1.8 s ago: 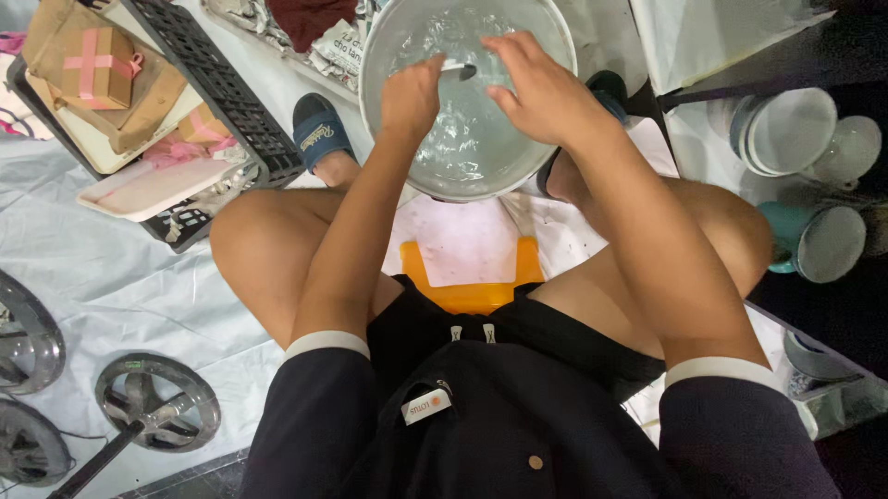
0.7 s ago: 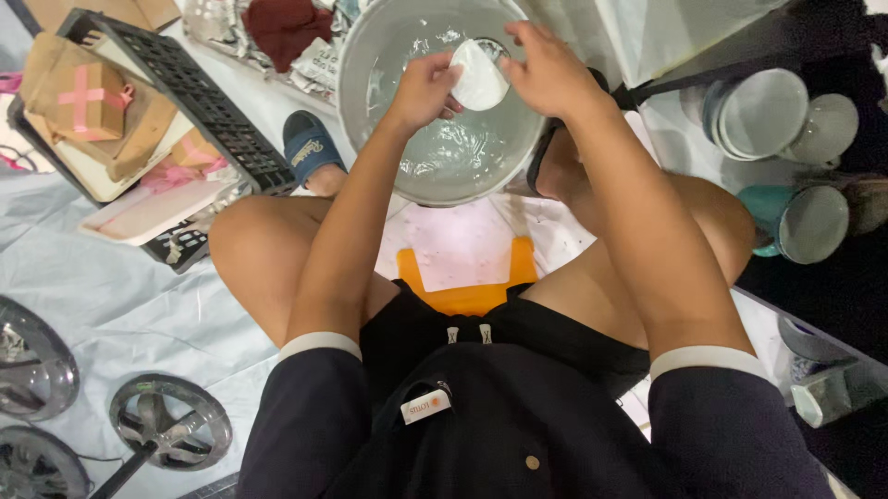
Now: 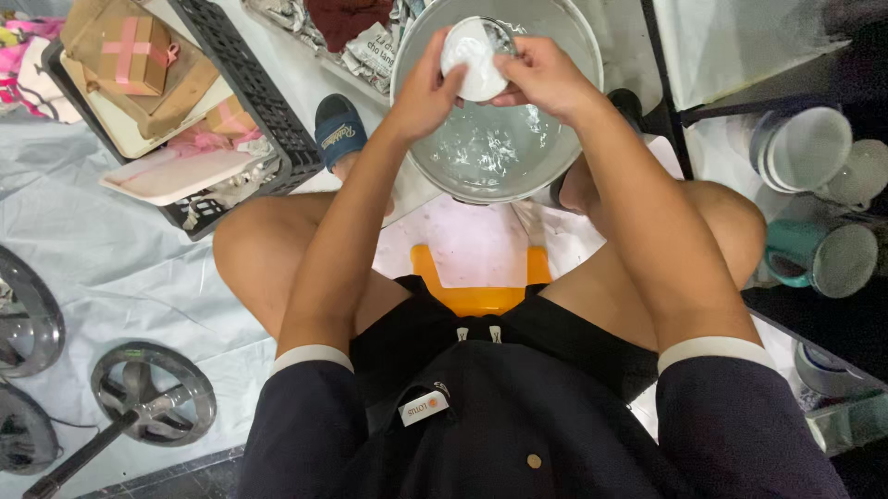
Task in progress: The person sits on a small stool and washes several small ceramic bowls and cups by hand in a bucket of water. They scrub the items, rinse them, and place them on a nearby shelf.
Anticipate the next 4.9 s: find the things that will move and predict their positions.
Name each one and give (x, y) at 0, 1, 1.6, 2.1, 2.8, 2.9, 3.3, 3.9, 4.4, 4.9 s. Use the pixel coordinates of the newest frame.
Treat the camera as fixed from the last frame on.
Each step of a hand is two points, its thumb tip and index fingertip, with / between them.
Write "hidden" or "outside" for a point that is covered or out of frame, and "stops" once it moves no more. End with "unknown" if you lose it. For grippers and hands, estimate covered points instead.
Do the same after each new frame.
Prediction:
small white ceramic cup: (477, 58) (480, 68) (481, 158) (512, 112) (492, 83) (494, 82) (498, 77) (511, 40) (511, 28) outside
left hand: (466, 63)/(465, 32) (466, 76)/(466, 62) (468, 145)/(473, 137) (499, 95)/(499, 94) (486, 88)/(485, 56) (487, 91)/(482, 56) (493, 86)/(490, 47) (470, 107)/(472, 61) (472, 120)/(475, 95) (499, 116)/(505, 92)
right hand: (495, 58)/(488, 65) (521, 81)/(529, 44) (526, 117)/(523, 85) (534, 94)/(540, 71) (503, 75)/(492, 71) (499, 80)/(495, 70) (506, 75)/(503, 60) (537, 47)/(526, 16) (521, 31)/(522, 9) outside

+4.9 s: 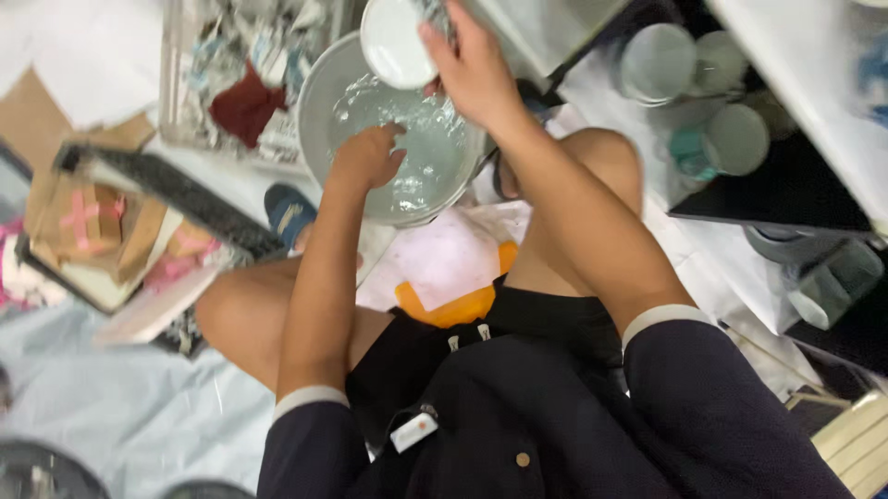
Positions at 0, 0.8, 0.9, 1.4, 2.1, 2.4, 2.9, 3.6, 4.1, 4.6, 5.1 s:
small white ceramic cup: (404, 39) (654, 89) (652, 83) (646, 62) (649, 80) stops
left hand: (403, 154)/(401, 131) (406, 150)/(409, 129) (409, 152)/(412, 130) (407, 154)/(411, 133) (420, 150)/(422, 129) (429, 139)/(431, 110) (433, 170)/(436, 149) (435, 160)/(437, 143) (425, 162)/(431, 154) (399, 140)/(388, 115) (330, 380)/(246, 364)
right hand: (427, 29)/(428, 33) (670, 93)/(652, 100) (669, 88)/(663, 87) (646, 76)/(671, 67) (648, 96)/(682, 83) (619, 107)/(642, 81) outside (614, 48)/(616, 26) (610, 48)/(609, 13) (374, 195)/(340, 173) (277, 386)/(205, 364)

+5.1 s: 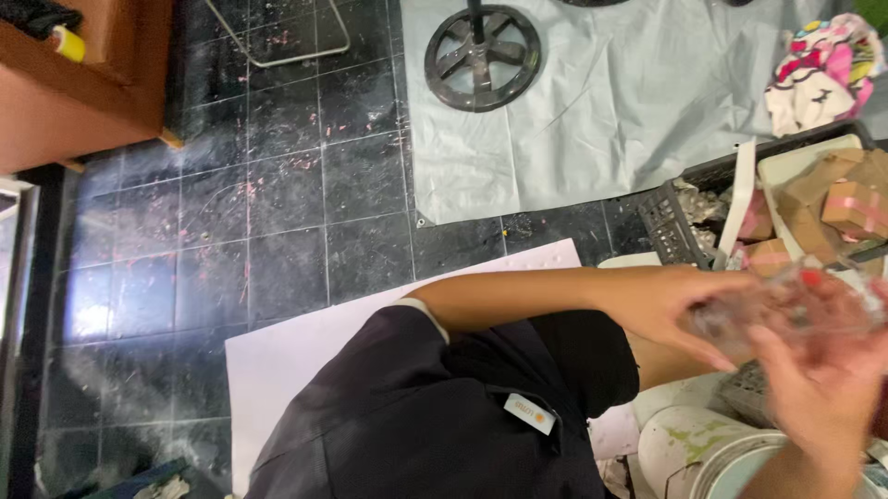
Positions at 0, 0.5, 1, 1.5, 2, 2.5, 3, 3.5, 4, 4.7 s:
small clear glass with red mark: (770, 313) (850, 362) (877, 410) (750, 386) (762, 367) (860, 439) (828, 439) (822, 435) (788, 416) (752, 388)
left hand: (715, 374)/(778, 300) (799, 390)/(866, 355) outside (735, 412)/(730, 366) (728, 376)/(761, 370) (820, 439)/outside (795, 431)/(851, 443) (785, 427)/(853, 424) (747, 420)/(794, 407) (743, 405)/(762, 371)
right hand: (746, 330)/(824, 284) (830, 395)/outside outside outside outside (834, 472)/(852, 449) (789, 437)/(801, 426) (821, 484)/(846, 470) (818, 493)/(846, 481) (819, 493)/(851, 483)

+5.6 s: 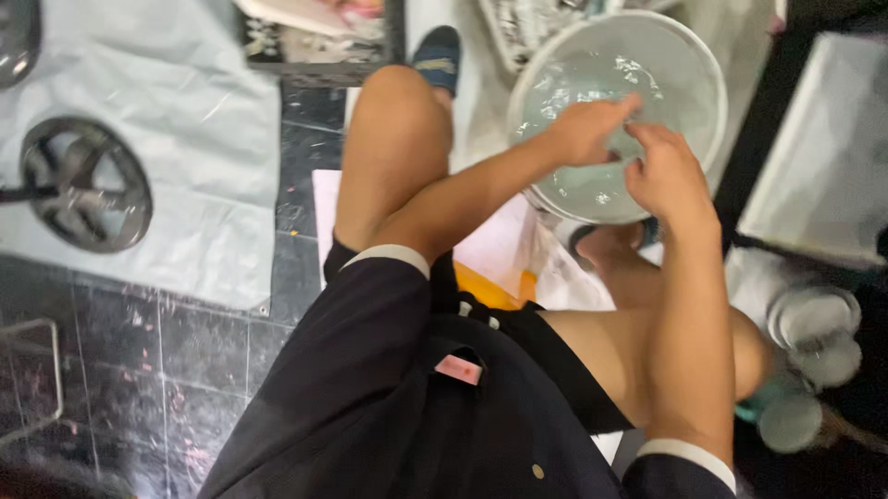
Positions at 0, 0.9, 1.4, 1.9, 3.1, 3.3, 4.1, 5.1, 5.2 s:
small clear glass with red mark: (623, 136) (629, 142) (611, 140) (591, 137) (555, 155) (580, 145) (611, 138) (618, 155) (616, 157)
left hand: (615, 163)/(637, 107) (608, 162)/(640, 125) (591, 154)/(610, 116) (580, 159)/(577, 123) (553, 174)/(548, 140) (568, 167)/(580, 131) (605, 161)/(628, 118) (593, 180)/(615, 150) (590, 182)/(623, 152)
right hand: (639, 163)/(630, 130) (623, 179)/(613, 146) (641, 183)/(640, 154) (642, 181)/(647, 149) (645, 195)/(652, 164) (648, 192)/(654, 164) (617, 184)/(602, 152) (608, 175)/(609, 156) (610, 185)/(611, 158)

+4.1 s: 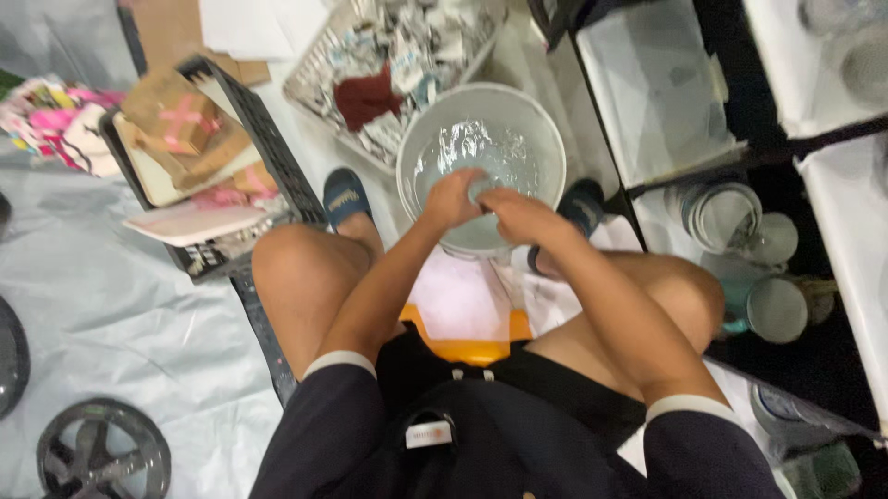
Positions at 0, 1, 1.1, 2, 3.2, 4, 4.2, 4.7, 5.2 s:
small clear glass with red mark: (480, 193) (494, 200) (493, 202) (498, 199) (472, 192) (468, 209) (467, 207) (476, 210) (488, 198)
left hand: (489, 209)/(484, 172) (489, 228)/(491, 197) (488, 230)/(498, 195) (497, 218)/(502, 188) (477, 200)/(459, 166) (474, 230)/(456, 194) (483, 215)/(450, 193) (477, 231)/(469, 195) (493, 219)/(484, 180)

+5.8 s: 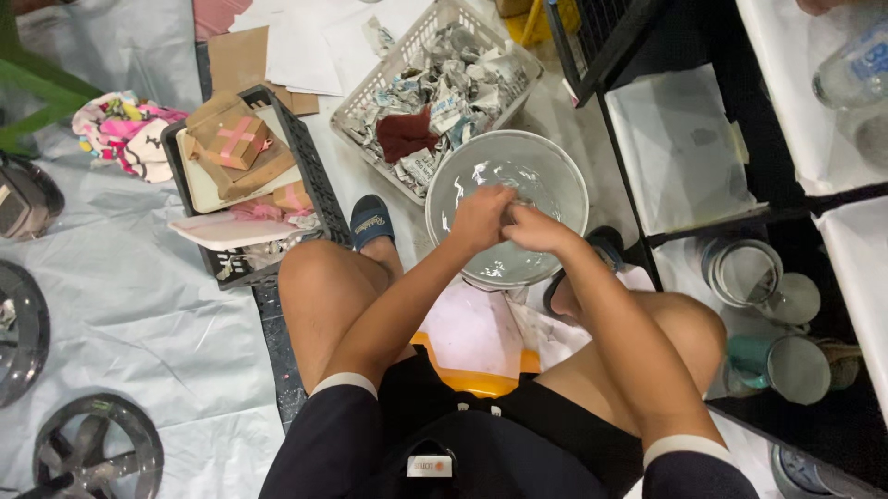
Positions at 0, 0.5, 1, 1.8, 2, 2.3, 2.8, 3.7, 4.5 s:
small clear glass with red mark: (508, 212) (495, 219) (492, 213) (489, 226) (501, 227) (496, 226) (480, 229) (497, 196) (503, 214)
left hand: (512, 227)/(515, 197) (493, 239)/(502, 204) (492, 226)/(488, 190) (491, 246)/(478, 217) (507, 244)/(497, 209) (505, 219)/(486, 208) (492, 240)/(467, 221) (495, 220)/(495, 175) (497, 233)/(505, 194)
right hand: (506, 233)/(496, 218) (507, 247)/(490, 230) (517, 243)/(505, 226) (518, 246)/(507, 225) (522, 246)/(511, 226) (530, 246)/(521, 222) (536, 242)/(524, 218) (527, 221)/(511, 197) (505, 240)/(496, 223)

